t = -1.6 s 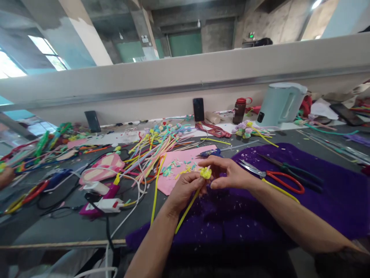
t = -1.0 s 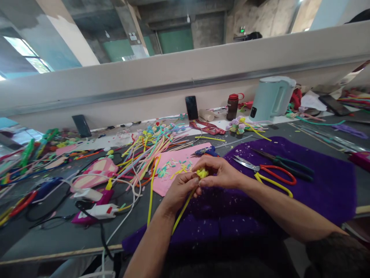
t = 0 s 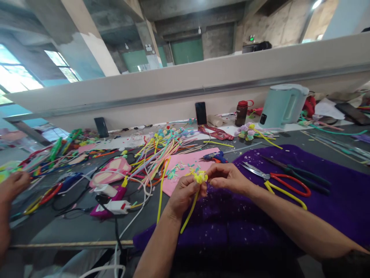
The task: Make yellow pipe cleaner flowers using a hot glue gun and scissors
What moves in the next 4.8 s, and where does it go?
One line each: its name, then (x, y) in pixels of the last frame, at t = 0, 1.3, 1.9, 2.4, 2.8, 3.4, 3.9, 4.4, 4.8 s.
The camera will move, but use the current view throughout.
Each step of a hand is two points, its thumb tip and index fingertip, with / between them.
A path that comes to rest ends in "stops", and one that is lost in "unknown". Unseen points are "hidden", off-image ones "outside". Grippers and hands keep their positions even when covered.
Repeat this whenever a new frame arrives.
yellow pipe cleaner flower: (201, 178) (191, 174) (198, 169) (212, 228) outside outside (251, 267) (250, 260) (254, 262)
left hand: (200, 183)/(205, 191) (194, 178)/(195, 164) (200, 183)/(201, 175) (219, 246)/(218, 239) outside outside (232, 264)/(245, 264) (233, 259)/(242, 259) (237, 262)/(245, 261)
right hand: (211, 185)/(207, 180) (200, 191)/(199, 199) (205, 188)/(206, 194) (231, 251)/(223, 242) outside/(236, 262) outside/(241, 273) outside/(245, 255) outside/(239, 255) outside/(244, 260)

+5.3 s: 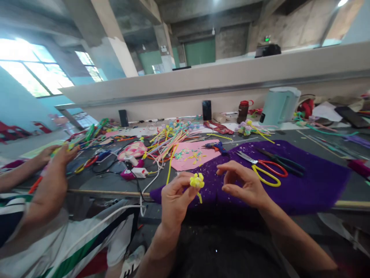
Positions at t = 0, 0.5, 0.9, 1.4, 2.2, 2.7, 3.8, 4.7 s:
yellow pipe cleaner flower: (197, 182) (197, 177) (198, 177) (189, 178) (183, 175) (188, 179) (187, 180) (196, 180)
red and yellow handled scissors: (257, 164) (257, 164) (257, 164) (255, 162) (275, 161) hidden (210, 198) (218, 185)
left hand: (197, 187)/(197, 186) (199, 183)/(199, 181) (199, 183)/(199, 183) (192, 183)/(193, 182) (185, 180)/(188, 181) (191, 184)/(193, 186) (192, 187)/(191, 188) (202, 186)/(199, 185)
right hand: (223, 188)/(219, 168) (203, 191)/(198, 166) (209, 186)/(206, 165) (266, 168)/(262, 162) (269, 178)/(272, 158) unknown

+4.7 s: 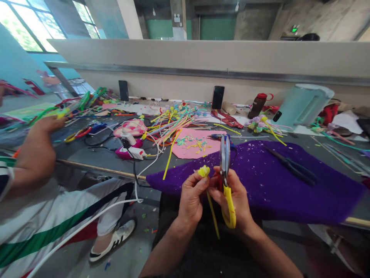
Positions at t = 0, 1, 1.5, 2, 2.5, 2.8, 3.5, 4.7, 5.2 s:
yellow pipe cleaner flower: (203, 172) (200, 171) (197, 173) (199, 170) (199, 172) (195, 174) (200, 182) stops
red and yellow handled scissors: (225, 181) (220, 175) (217, 176) (221, 174) (219, 172) (225, 176) (222, 198) (228, 195) (228, 195)
left hand: (210, 181)/(206, 179) (205, 177)/(204, 173) (204, 177)/(201, 174) (206, 176)/(206, 171) (206, 175)/(206, 175) (202, 177)/(201, 176) (207, 187)/(207, 185) (205, 188)/(205, 190) (205, 188)/(205, 191)
right hand: (210, 190)/(216, 171) (207, 186)/(211, 167) (204, 188)/(209, 168) (207, 184)/(210, 167) (208, 184)/(208, 166) (213, 186)/(217, 167) (217, 206)/(217, 179) (221, 205)/(219, 180) (223, 203)/(220, 180)

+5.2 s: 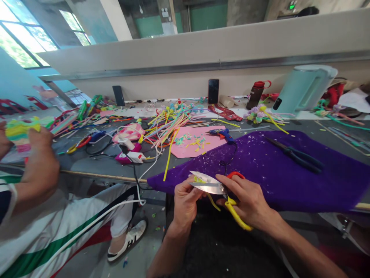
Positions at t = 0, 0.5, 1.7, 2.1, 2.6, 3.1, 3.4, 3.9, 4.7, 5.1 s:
yellow pipe cleaner flower: (199, 181) (197, 180) (192, 178) (194, 177) (193, 176) (192, 177) (192, 177) (191, 177) stops
red and yellow handled scissors: (225, 193) (225, 193) (220, 196) (217, 194) (217, 193) (216, 193) (216, 193) (215, 193) (228, 193) (229, 193)
left hand: (202, 187)/(203, 190) (202, 187)/(203, 189) (199, 182)/(198, 181) (200, 183)/(199, 183) (200, 180)/(197, 182) (200, 181)/(198, 182) (199, 181)/(198, 182) stops
right hand: (223, 200)/(218, 178) (224, 199)/(218, 179) (217, 207)/(216, 182) (214, 204)/(215, 179) (213, 202)/(215, 179) (213, 203)/(214, 180) (212, 204)/(213, 181) (212, 204)/(213, 181) (222, 201)/(222, 178) (224, 203)/(223, 179)

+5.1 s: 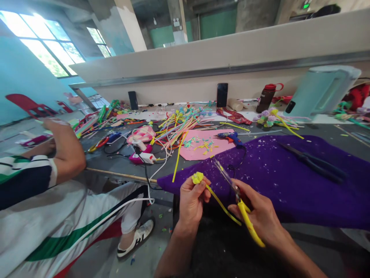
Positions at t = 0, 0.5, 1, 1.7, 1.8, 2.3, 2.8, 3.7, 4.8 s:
red and yellow handled scissors: (238, 197) (228, 201) (228, 200) (227, 198) (227, 198) (227, 199) (227, 200) (229, 202) (231, 201)
right hand: (233, 207)/(232, 183) (225, 212)/(226, 186) (224, 210)/(226, 184) (225, 207)/(227, 184) (225, 206)/(227, 184) (224, 210)/(225, 185) (224, 211)/(225, 186) (226, 215)/(224, 190) (234, 209)/(228, 188)

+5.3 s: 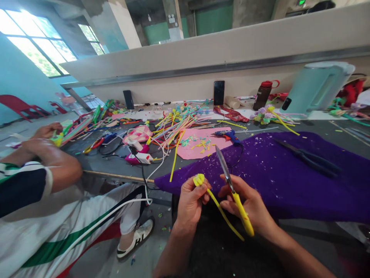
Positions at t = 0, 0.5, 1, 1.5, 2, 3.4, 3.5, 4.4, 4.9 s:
red and yellow handled scissors: (233, 192) (222, 182) (221, 180) (222, 181) (223, 180) (221, 202) stops
right hand: (223, 204)/(222, 180) (213, 198)/(209, 180) (213, 197)/(210, 180) (212, 196)/(209, 179) (215, 193)/(212, 175) (217, 211)/(217, 185) (217, 211)/(218, 186) (216, 212)/(217, 187) (217, 216)/(215, 188)

